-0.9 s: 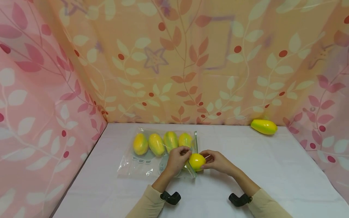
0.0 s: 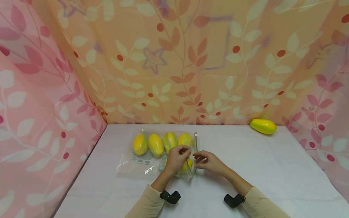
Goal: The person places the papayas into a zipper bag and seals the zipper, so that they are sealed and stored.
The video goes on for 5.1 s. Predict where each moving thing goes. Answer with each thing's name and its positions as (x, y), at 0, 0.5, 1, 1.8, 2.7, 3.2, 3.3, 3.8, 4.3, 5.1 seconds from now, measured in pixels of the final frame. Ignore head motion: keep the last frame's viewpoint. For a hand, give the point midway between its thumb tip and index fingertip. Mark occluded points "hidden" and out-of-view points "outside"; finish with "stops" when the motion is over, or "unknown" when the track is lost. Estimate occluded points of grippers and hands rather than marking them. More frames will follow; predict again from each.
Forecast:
right hand: (194, 161) (214, 147) (229, 137) (250, 126) (267, 123) unknown

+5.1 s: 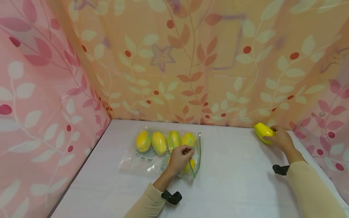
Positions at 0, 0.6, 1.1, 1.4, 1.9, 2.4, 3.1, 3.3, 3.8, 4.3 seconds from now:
yellow papaya: (266, 133) (264, 139) (258, 142) (253, 142) (245, 145) (237, 147) (221, 157) (217, 160) (207, 164) (194, 165)
right hand: (268, 133) (265, 138) (260, 141) (255, 141) (248, 144) (239, 146) (222, 159) (218, 162) (207, 165) (195, 166)

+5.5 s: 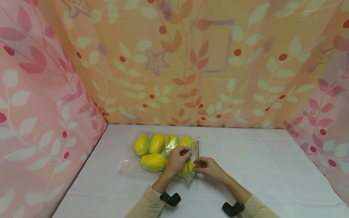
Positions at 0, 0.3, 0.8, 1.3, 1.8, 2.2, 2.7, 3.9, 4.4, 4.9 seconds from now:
left hand: (191, 153) (192, 153) (191, 153) (191, 153) (191, 154) (191, 154) (191, 156) (194, 175) (187, 145) (184, 128)
right hand: (192, 169) (191, 169) (197, 160) (201, 153) (203, 143) (200, 141) (197, 141) (197, 137) stops

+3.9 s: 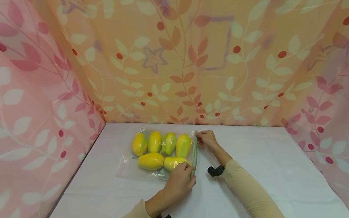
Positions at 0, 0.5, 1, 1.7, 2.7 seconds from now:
left hand: (193, 173) (185, 144) (183, 127) (190, 125) (193, 132)

